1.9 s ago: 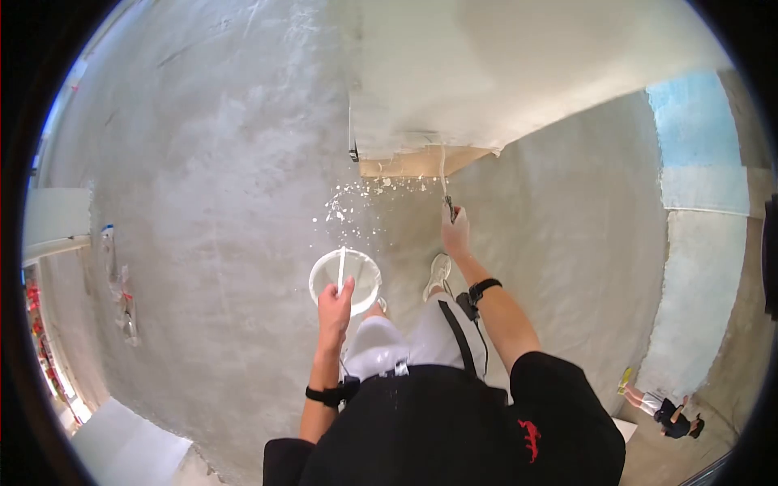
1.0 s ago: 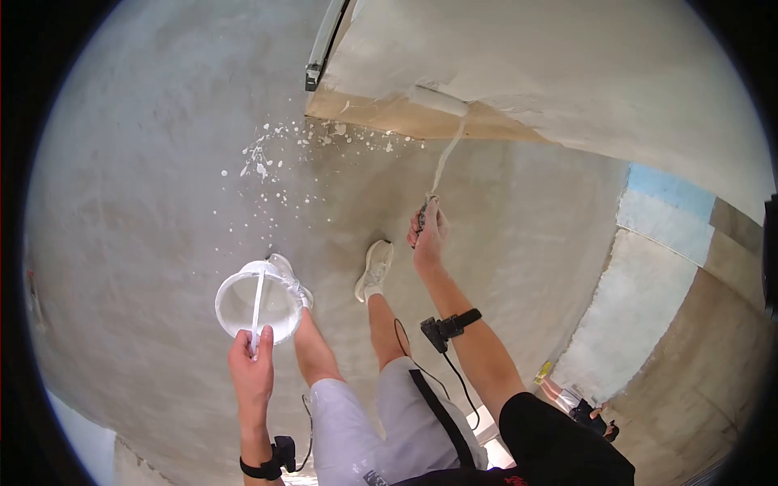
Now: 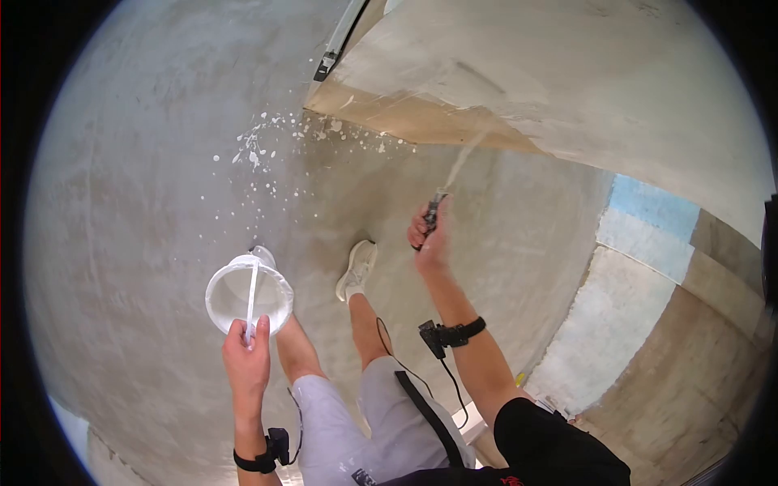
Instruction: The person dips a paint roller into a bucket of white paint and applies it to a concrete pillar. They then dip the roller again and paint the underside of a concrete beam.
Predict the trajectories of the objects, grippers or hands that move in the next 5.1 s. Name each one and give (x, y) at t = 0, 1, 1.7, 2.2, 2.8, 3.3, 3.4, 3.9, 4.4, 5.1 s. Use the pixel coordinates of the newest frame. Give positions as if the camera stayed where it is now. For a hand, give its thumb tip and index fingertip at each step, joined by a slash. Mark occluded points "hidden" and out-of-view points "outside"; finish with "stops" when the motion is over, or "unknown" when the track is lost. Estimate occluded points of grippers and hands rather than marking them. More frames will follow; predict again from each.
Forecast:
white paint bucket: (249, 298) (257, 300) (242, 298) (240, 293) (269, 282) (269, 283) (263, 285) (251, 294) (247, 297) (231, 302)
paint roller with black handle: (457, 165) (476, 147) (458, 155) (525, 183) (519, 182) (467, 166) (478, 169) (468, 166) (544, 164) (443, 160)
left hand: (263, 319)/(252, 343) (273, 320)/(259, 343) (260, 320)/(245, 343) (256, 318)/(242, 343) (282, 306)/(265, 332) (282, 308)/(265, 331) (278, 309)/(261, 332) (265, 317)/(251, 340) (264, 318)/(250, 342) (250, 323)/(240, 342)
right hand: (448, 198)/(423, 216) (466, 183)/(435, 204) (444, 194)/(417, 215) (511, 212)/(479, 223) (513, 211)/(482, 224) (466, 202)/(441, 219) (469, 204)/(443, 220) (463, 199)/(439, 217) (527, 204)/(489, 220) (439, 191)/(413, 213)

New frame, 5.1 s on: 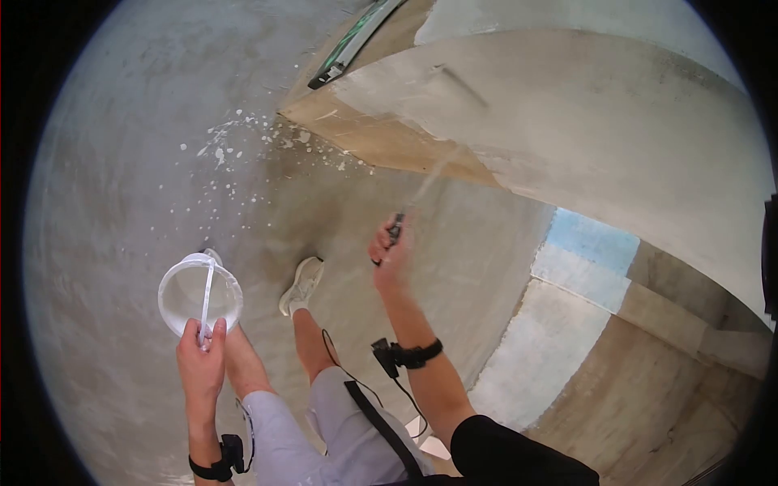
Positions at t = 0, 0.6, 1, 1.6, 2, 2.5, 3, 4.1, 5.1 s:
white paint bucket: (201, 298) (182, 303) (180, 302) (175, 312) (177, 305) (202, 297) (230, 294) (237, 287) (264, 295)
paint roller with black handle: (424, 185) (418, 167) (343, 160) (391, 162) (376, 167) (384, 175) (430, 194) (429, 197) (427, 204)
left hand: (219, 322)/(207, 342) (199, 326)/(189, 346) (198, 326)/(189, 346) (194, 334)/(185, 353) (195, 330)/(186, 351) (218, 320)/(204, 342) (246, 317)/(226, 340) (253, 312)/(235, 335) (274, 317)/(254, 338)
right hand: (417, 212)/(391, 229) (412, 188)/(378, 201) (341, 180)/(322, 199) (393, 199)/(373, 219) (379, 194)/(364, 213) (388, 199)/(372, 218) (435, 221)/(419, 242) (427, 223)/(412, 240) (428, 218)/(417, 235)

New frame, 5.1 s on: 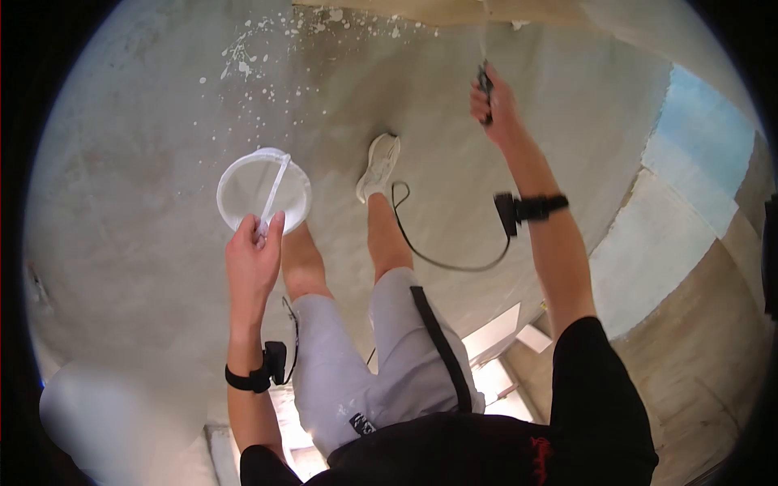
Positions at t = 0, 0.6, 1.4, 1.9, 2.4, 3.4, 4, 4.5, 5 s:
white paint bucket: (264, 193) (267, 201) (233, 227) (202, 248) (215, 228) (245, 192) (255, 188) (267, 199) (301, 197)
paint roller with black handle: (484, 46) (621, 150) (560, 59) (538, 59) (554, 66) (542, 77) (556, 64) (595, 61) (641, 114)
left hand: (279, 216)/(260, 244) (279, 214)/(256, 243) (249, 229)/(241, 254) (212, 243)/(216, 266) (225, 231)/(223, 257) (253, 203)/(240, 236) (264, 202)/(252, 230) (275, 214)/(255, 243) (307, 215)/(274, 250)
right hand: (490, 64)/(479, 86) (634, 148)/(615, 168) (558, 95)/(541, 115) (542, 90)/(522, 111) (551, 104)/(532, 122) (540, 103)/(522, 123) (557, 97)/(539, 124) (587, 103)/(563, 129) (626, 142)/(600, 157)

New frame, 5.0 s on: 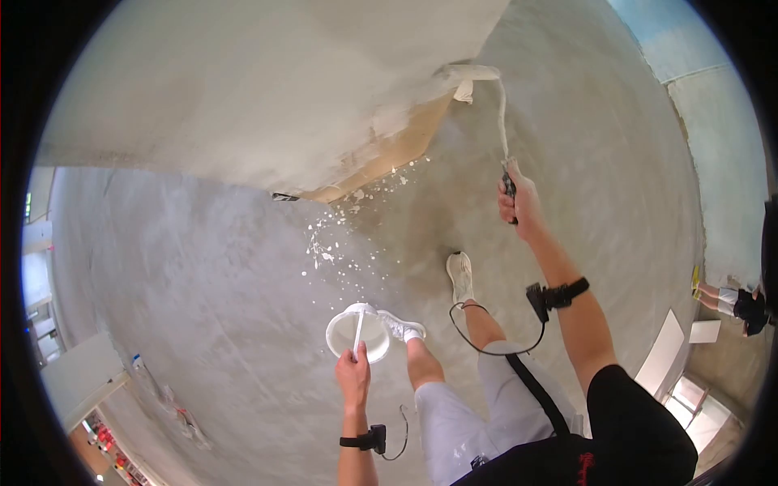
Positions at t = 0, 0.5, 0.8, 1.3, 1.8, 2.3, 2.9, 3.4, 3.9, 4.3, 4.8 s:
white paint bucket: (357, 335) (380, 326) (381, 322) (383, 320) (362, 340) (359, 344) (366, 338) (363, 345) (352, 347) stops
paint roller with black handle: (502, 124) (459, 142) (462, 136) (454, 151) (413, 163) (412, 163) (389, 183) (372, 197) (374, 201) (365, 198) (364, 213)
left hand: (362, 343)/(354, 366) (384, 336)/(374, 356) (387, 333)/(377, 355) (389, 334)/(379, 355) (374, 345)/(370, 363) (368, 347)/(367, 366) (378, 344)/(378, 361) (375, 348)/(376, 365) (366, 353)/(366, 368) stops
right hand: (513, 159)/(507, 192) (475, 170)/(478, 198) (482, 166)/(485, 195) (470, 176)/(474, 203) (428, 191)/(432, 221) (428, 191)/(435, 219) (405, 207)/(414, 231) (386, 213)/(395, 236) (385, 216)/(393, 234) (387, 217)/(393, 246) (373, 220)/(379, 239)

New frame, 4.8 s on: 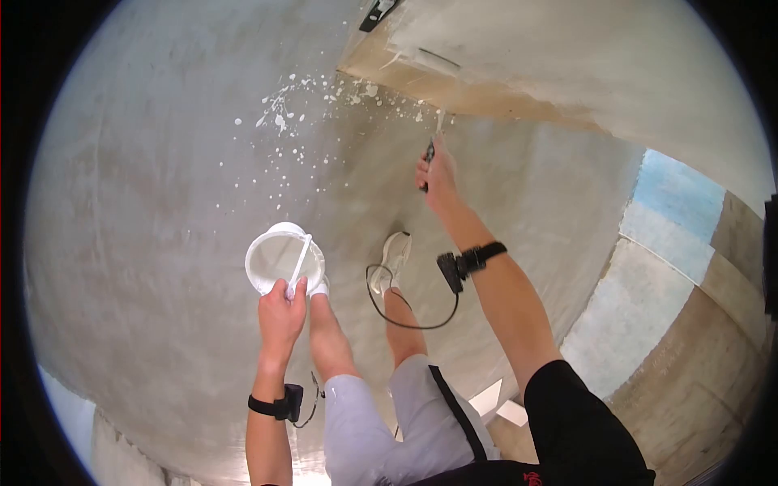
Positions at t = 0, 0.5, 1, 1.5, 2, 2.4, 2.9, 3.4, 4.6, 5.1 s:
white paint bucket: (284, 261) (283, 260) (317, 258) (356, 264) (337, 274) (322, 278) (330, 280) (341, 280) (380, 270) (387, 261)
paint roller with black handle: (440, 118) (446, 114) (523, 122) (544, 154) (475, 136) (497, 138) (620, 196) (531, 145) (624, 208) (571, 163)
left hand: (301, 281)/(289, 302) (305, 283)/(290, 299) (341, 282)/(321, 298) (374, 288)/(355, 299) (357, 301)/(338, 311) (347, 309)/(325, 319) (356, 309)/(331, 321) (365, 311)/(342, 319) (395, 301)/(373, 309) (407, 295)/(386, 302)
right hand: (441, 133)/(427, 157) (457, 127)/(437, 145) (558, 152)/(508, 171) (545, 184)/(520, 200) (476, 147)/(463, 165) (497, 158)/(480, 176) (621, 214)/(597, 227) (531, 171)/(513, 188) (625, 221)/(608, 236) (568, 192)/(552, 206)

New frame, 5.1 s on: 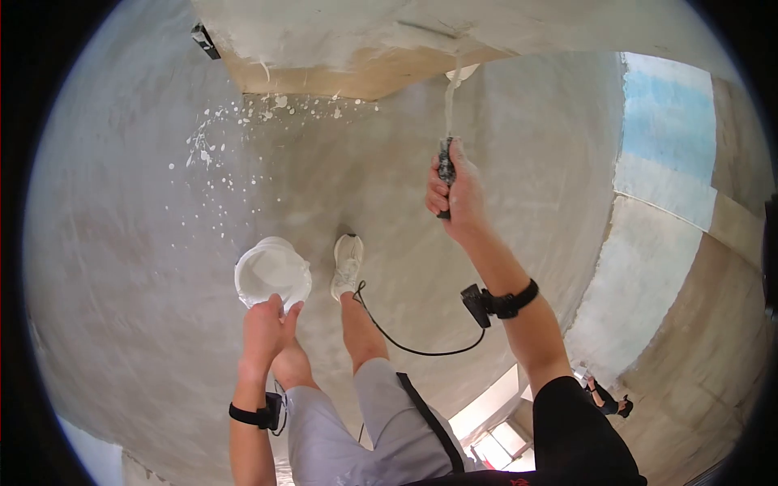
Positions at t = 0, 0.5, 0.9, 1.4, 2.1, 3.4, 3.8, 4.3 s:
white paint bucket: (272, 275) (247, 280) (243, 285) (244, 285) (251, 280) (270, 271) (265, 262) (260, 253)
paint roller with black handle: (450, 102) (420, 109) (545, 144) (434, 110) (551, 137) (455, 117) (399, 169) (306, 262)
left hand: (299, 307)/(279, 317) (276, 306)/(258, 316) (274, 311)/(257, 322) (273, 313)/(257, 322) (281, 306)/(264, 316) (298, 294)/(281, 305) (287, 267)/(277, 287) (251, 243)/(267, 263)
right hand: (459, 141)/(438, 166) (426, 133)/(410, 154) (561, 166)/(530, 187) (445, 137)/(428, 157) (560, 164)/(533, 184) (465, 142)/(453, 160) (413, 204)/(411, 226) (337, 287)/(348, 287)

